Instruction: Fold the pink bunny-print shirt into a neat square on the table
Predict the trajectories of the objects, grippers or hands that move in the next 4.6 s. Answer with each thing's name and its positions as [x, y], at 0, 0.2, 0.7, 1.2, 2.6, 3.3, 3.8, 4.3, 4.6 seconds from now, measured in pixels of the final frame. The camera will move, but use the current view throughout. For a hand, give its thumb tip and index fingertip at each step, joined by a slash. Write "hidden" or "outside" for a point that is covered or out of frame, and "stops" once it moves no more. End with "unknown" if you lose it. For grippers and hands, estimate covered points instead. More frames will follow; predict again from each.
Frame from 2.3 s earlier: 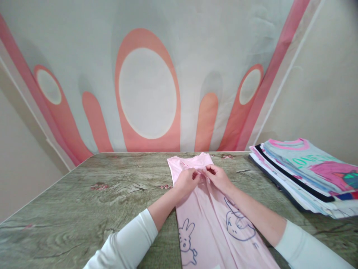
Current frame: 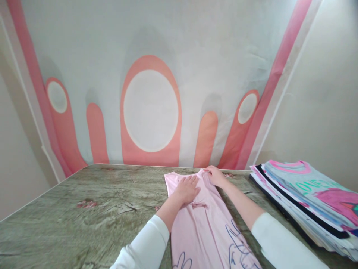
left hand: [199, 188]/[199, 179] [199, 188]/[199, 179] [200, 188]/[198, 179] [174, 173]/[177, 172] [164, 179]/[163, 175] [166, 177]/[164, 175] [171, 178]/[171, 175] [172, 174]/[171, 172] [167, 176]/[169, 175]
right hand: [208, 173]/[203, 172] [206, 171]/[204, 172] [205, 173]/[207, 173] [193, 183]/[189, 181] [185, 183]/[181, 181] [176, 178]/[174, 177] [176, 179]/[174, 174] [177, 177]/[174, 173] [183, 175]/[178, 173]

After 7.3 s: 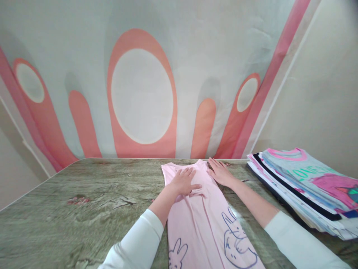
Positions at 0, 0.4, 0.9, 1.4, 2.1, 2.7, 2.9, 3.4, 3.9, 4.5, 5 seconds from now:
left hand: [201, 186]/[197, 171] [195, 181]/[192, 169] [191, 178]/[192, 170] [174, 170]/[175, 170] [175, 172]/[178, 171] [180, 173]/[177, 177] [179, 172]/[178, 174] [180, 173]/[178, 171] [179, 170]/[179, 170] [181, 167]/[178, 164] [184, 170]/[186, 168]
right hand: [207, 170]/[207, 160] [208, 174]/[209, 165] [211, 179]/[209, 169] [200, 192]/[197, 193] [196, 191]/[196, 191] [198, 193]/[197, 192] [199, 193]/[197, 193] [199, 195]/[197, 194] [199, 195]/[197, 194] [199, 195]/[197, 195] [199, 191]/[196, 192]

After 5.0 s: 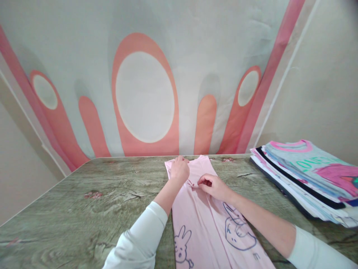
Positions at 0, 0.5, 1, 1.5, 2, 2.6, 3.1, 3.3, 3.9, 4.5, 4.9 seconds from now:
left hand: [187, 166]/[189, 164] [203, 179]/[195, 165] [197, 174]/[192, 164] [180, 167]/[180, 162] [191, 169]/[193, 162] [200, 184]/[206, 178] [208, 186]/[210, 184] [208, 184]/[208, 184] [202, 183]/[207, 181] [196, 180]/[201, 175] [198, 181]/[200, 180]
right hand: [202, 185]/[199, 185] [205, 165]/[203, 159] [200, 167]/[198, 161] [201, 170]/[197, 163] [200, 169]/[199, 161] [212, 172]/[210, 170] [210, 187]/[209, 186] [211, 188]/[211, 187] [211, 194]/[205, 193] [212, 193]/[205, 194] [213, 191]/[206, 191]

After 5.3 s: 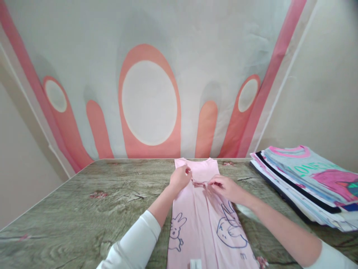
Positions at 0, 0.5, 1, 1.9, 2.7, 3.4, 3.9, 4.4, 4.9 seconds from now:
left hand: [190, 173]/[190, 171] [190, 164]/[188, 161] [191, 161]/[191, 157] [203, 177]/[202, 169] [203, 177]/[198, 168] [204, 178]/[197, 168] [203, 174]/[197, 168] [203, 179]/[197, 167] [199, 172]/[195, 169]
right hand: [213, 185]/[208, 187] [207, 175]/[204, 175] [204, 177]/[203, 178] [211, 164]/[208, 164] [205, 162]/[206, 162] [205, 167]/[202, 163] [208, 165]/[212, 158] [209, 167]/[210, 161] [202, 168]/[200, 163]

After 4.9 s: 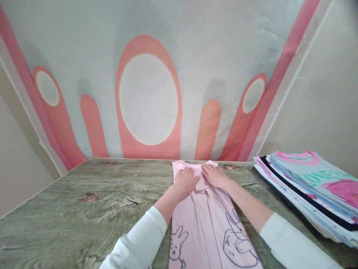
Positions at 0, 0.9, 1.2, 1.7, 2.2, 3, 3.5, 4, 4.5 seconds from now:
left hand: [200, 177]/[195, 173] [189, 167]/[188, 168] [189, 165]/[189, 165] [190, 166]/[188, 160] [187, 167]/[190, 163] [186, 166]/[190, 166] [190, 169]/[194, 170] [196, 174]/[200, 173] [203, 185]/[201, 174]
right hand: [203, 172]/[201, 167] [202, 173]/[199, 168] [201, 174]/[199, 168] [199, 176]/[197, 168] [198, 176]/[197, 168] [199, 174]/[199, 167] [204, 171]/[202, 166] [207, 172]/[204, 165] [207, 170]/[211, 163]

